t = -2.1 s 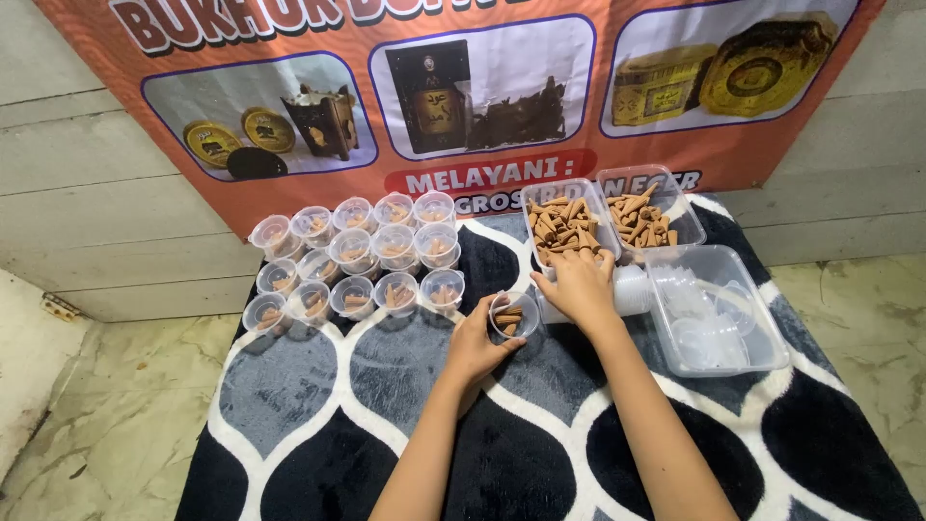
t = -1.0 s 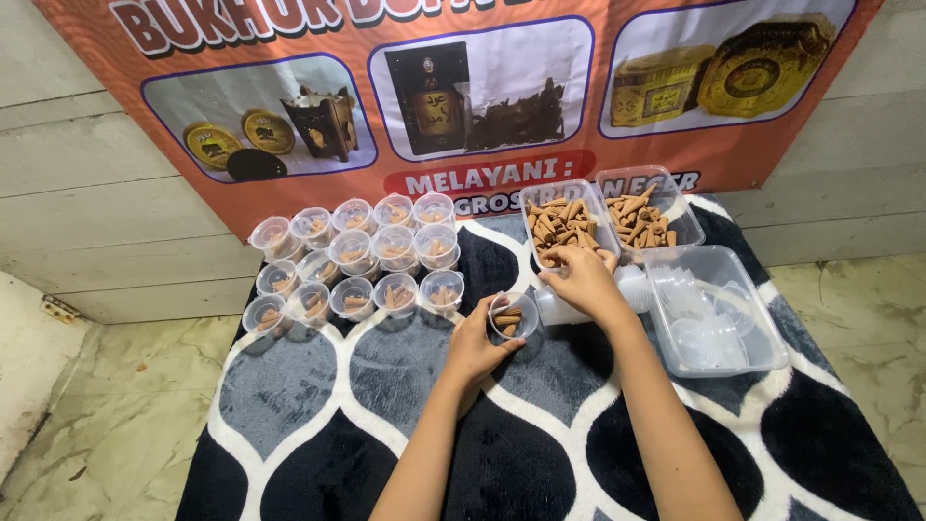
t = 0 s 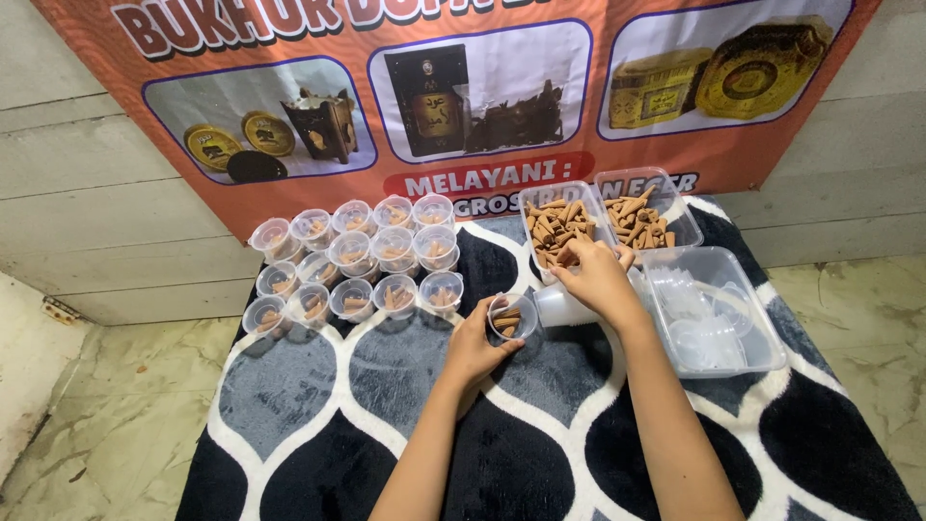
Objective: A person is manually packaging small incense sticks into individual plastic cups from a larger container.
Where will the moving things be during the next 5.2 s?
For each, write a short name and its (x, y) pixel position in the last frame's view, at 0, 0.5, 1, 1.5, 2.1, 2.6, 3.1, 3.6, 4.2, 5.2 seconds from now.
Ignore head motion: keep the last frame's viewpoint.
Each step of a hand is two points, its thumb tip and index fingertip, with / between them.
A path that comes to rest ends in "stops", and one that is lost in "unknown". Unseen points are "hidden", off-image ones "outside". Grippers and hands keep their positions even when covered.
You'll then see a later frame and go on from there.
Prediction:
brown incense cone: (564, 256) (550, 263) (517, 311) (508, 319) hidden hidden hidden hidden hidden hidden
brown incense cone: hidden hidden hidden hidden hidden hidden hidden (570, 251) (514, 311) hidden
right hand: (553, 271)/(557, 265) (533, 278)/(542, 275) (519, 329)/(524, 325) (522, 319)/(531, 319) (562, 254)/(560, 269) (554, 251)/(562, 263) (556, 251)/(564, 266) (555, 255)/(559, 255) (523, 321)/(520, 313) (549, 305)/(544, 297)

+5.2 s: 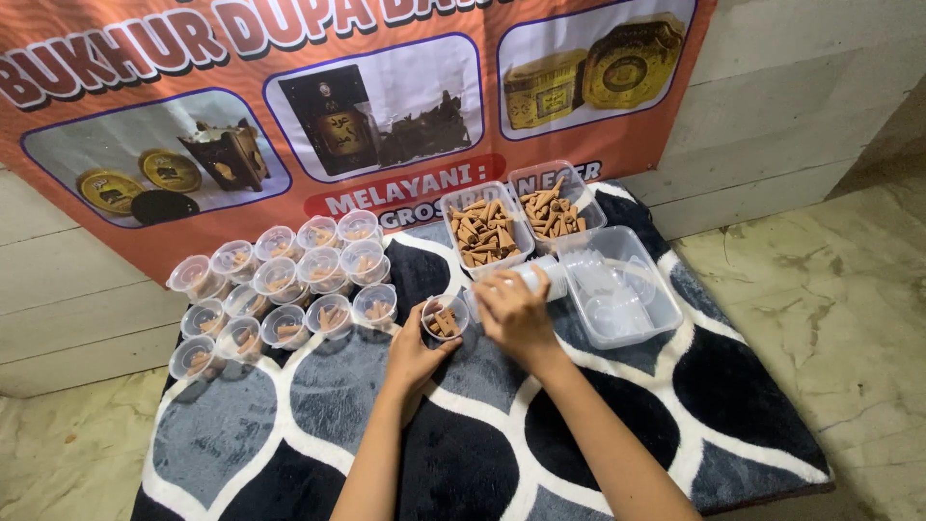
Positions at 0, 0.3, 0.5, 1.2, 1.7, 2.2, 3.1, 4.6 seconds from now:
small clear plastic cup: (444, 318) (446, 319) (444, 319) (438, 310) (440, 311) (442, 312) (439, 334) (452, 335)
clear round plastic lid: hidden hidden (659, 269) (529, 267) (448, 306) (447, 304) (438, 328) (451, 328)
left hand: (458, 346)/(435, 305) (459, 344)/(435, 303) (460, 345)/(435, 304) (461, 332)/(429, 298) (460, 337)/(428, 294) (458, 334)/(419, 293) (400, 326)/(418, 294) (442, 315)/(445, 305)
right hand: (478, 301)/(471, 295) (630, 248)/(637, 234) (641, 272)/(660, 251) (521, 277)/(511, 267) (449, 338)/(436, 306) (442, 340)/(432, 304) (442, 328)/(442, 312) (444, 318)/(443, 306)

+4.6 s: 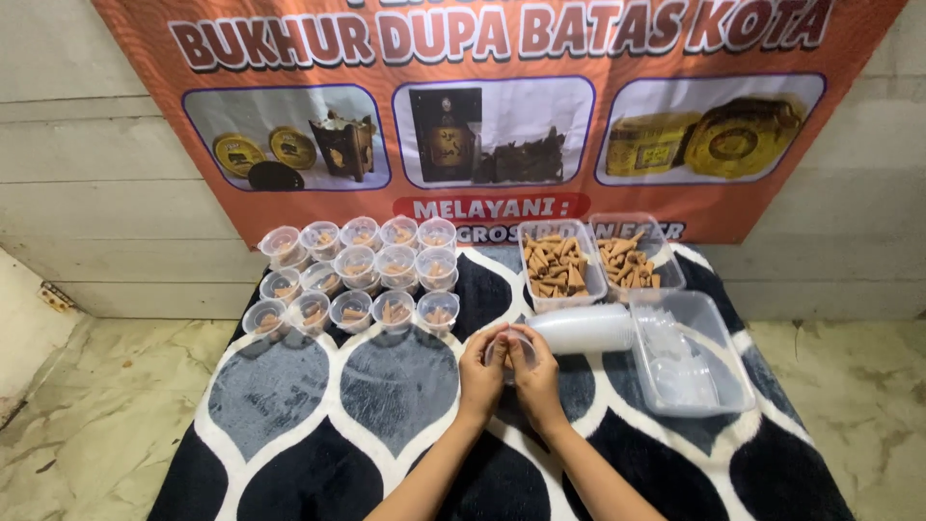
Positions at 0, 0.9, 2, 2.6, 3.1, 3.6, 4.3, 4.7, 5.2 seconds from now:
small clear plastic cup: (511, 355) (512, 354) (513, 355) (524, 349) (510, 356) (513, 354) (531, 343) (507, 353) (507, 352)
clear round plastic lid: (511, 347) (512, 348) (512, 348) (524, 341) (510, 349) (513, 348) (531, 335) (506, 347) (507, 346)
right hand: (507, 336)/(507, 324) (526, 343)/(523, 318) (519, 340)/(513, 326) (545, 343)/(541, 318) (516, 346)/(528, 322) (519, 344)/(513, 330) (549, 336)/(547, 318) (505, 354)/(520, 326) (504, 352)/(508, 327)

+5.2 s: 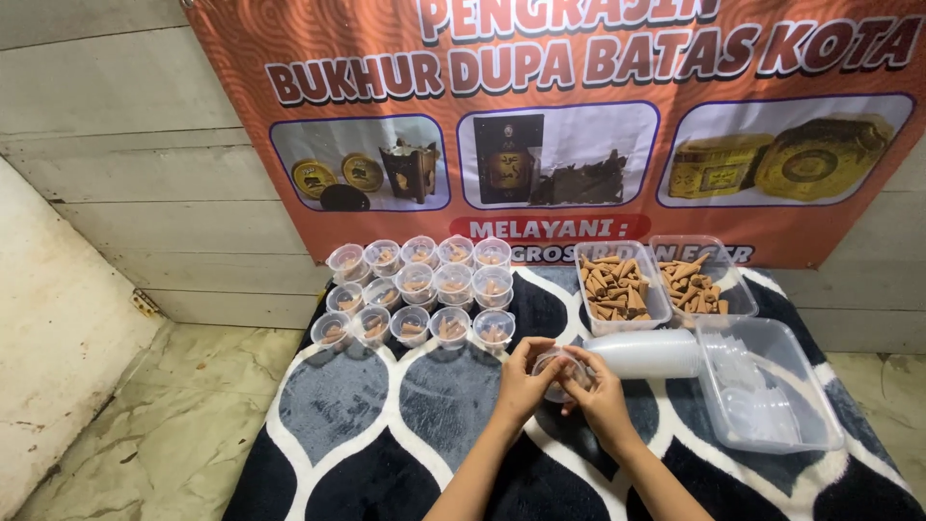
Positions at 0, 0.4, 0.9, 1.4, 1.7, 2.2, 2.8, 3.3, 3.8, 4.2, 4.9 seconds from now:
small clear plastic cup: (560, 373) (581, 355) (562, 372) (568, 364) (556, 366) (564, 376) (575, 370) (559, 375) (570, 365) (546, 367) (556, 372)
clear round plastic lid: (560, 368) (583, 348) (562, 366) (568, 358) (556, 360) (565, 368) (575, 363) (558, 368) (571, 358) (546, 360) (556, 366)
left hand: (566, 359)/(554, 345) (569, 361)/(557, 340) (562, 354)/(557, 344) (565, 357)/(551, 339) (540, 349)/(549, 335) (558, 352)/(564, 343) (557, 361)/(558, 349) (563, 360)/(554, 345) (563, 361)/(548, 344) (538, 346)/(541, 333) (553, 351)/(543, 331)
right hand: (556, 374)/(560, 348) (587, 359)/(603, 338) (567, 367)/(570, 340) (577, 361)/(579, 338) (566, 366)/(574, 357) (563, 365)/(564, 345) (581, 360)/(590, 343) (566, 368)/(564, 348) (582, 360)/(581, 345) (562, 369)/(568, 366) (561, 365)/(565, 344)

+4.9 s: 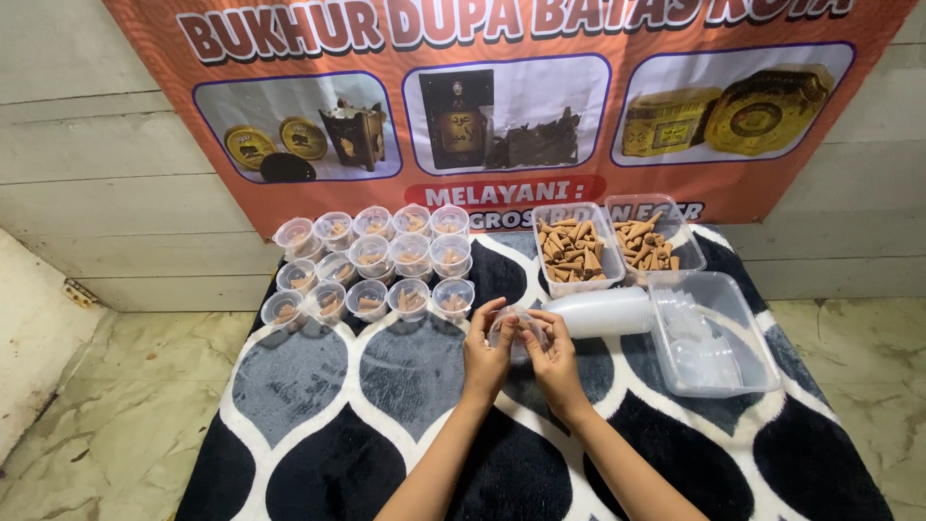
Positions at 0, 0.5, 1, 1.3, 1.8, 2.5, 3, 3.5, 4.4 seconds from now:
clear round plastic lid: (518, 331) (512, 327) (520, 330) (515, 321) (516, 331) (532, 318) (512, 332) stops
left hand: (514, 317)/(504, 298) (497, 316)/(500, 298) (513, 317)/(507, 305) (496, 316)/(501, 298) (519, 317)/(518, 306) (532, 327)/(512, 305) (509, 315)/(506, 307) stops
right hand: (523, 330)/(527, 309) (524, 332)/(535, 311) (528, 333)/(529, 306) (534, 326)/(536, 316) (530, 335)/(528, 310) (543, 324)/(547, 300) (514, 338)/(526, 313) (512, 337)/(515, 317) (515, 345)/(522, 324)

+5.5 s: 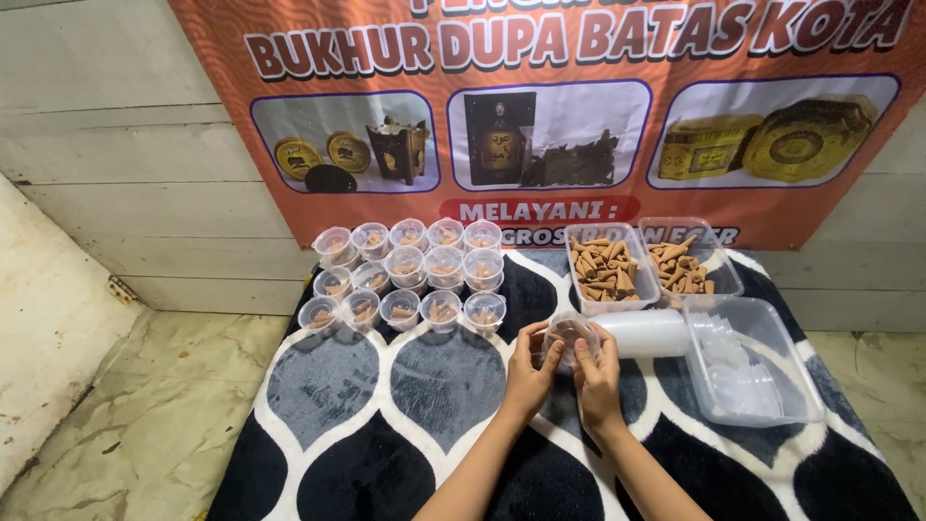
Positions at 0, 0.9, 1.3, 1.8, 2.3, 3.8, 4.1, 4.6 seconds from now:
small clear plastic cup: (570, 346) (550, 357) (553, 356) (564, 346) (547, 348) (547, 349) (554, 350) (561, 353)
clear round plastic lid: (570, 340) (550, 350) (553, 349) (564, 340) (547, 343) (548, 344) (554, 344) (561, 348)
left hand: (561, 344)/(550, 325) (556, 335)/(550, 322) (561, 334)/(555, 324) (567, 340)/(547, 316) (540, 336)/(534, 324) (538, 338)/(532, 321) (549, 342)/(536, 320) (558, 346)/(539, 331)
right hand: (580, 341)/(585, 322) (559, 351)/(561, 328) (558, 346)/(556, 331) (574, 341)/(575, 331) (552, 361)/(551, 347) (557, 357)/(556, 341) (564, 349)/(561, 327) (568, 348)/(559, 329)

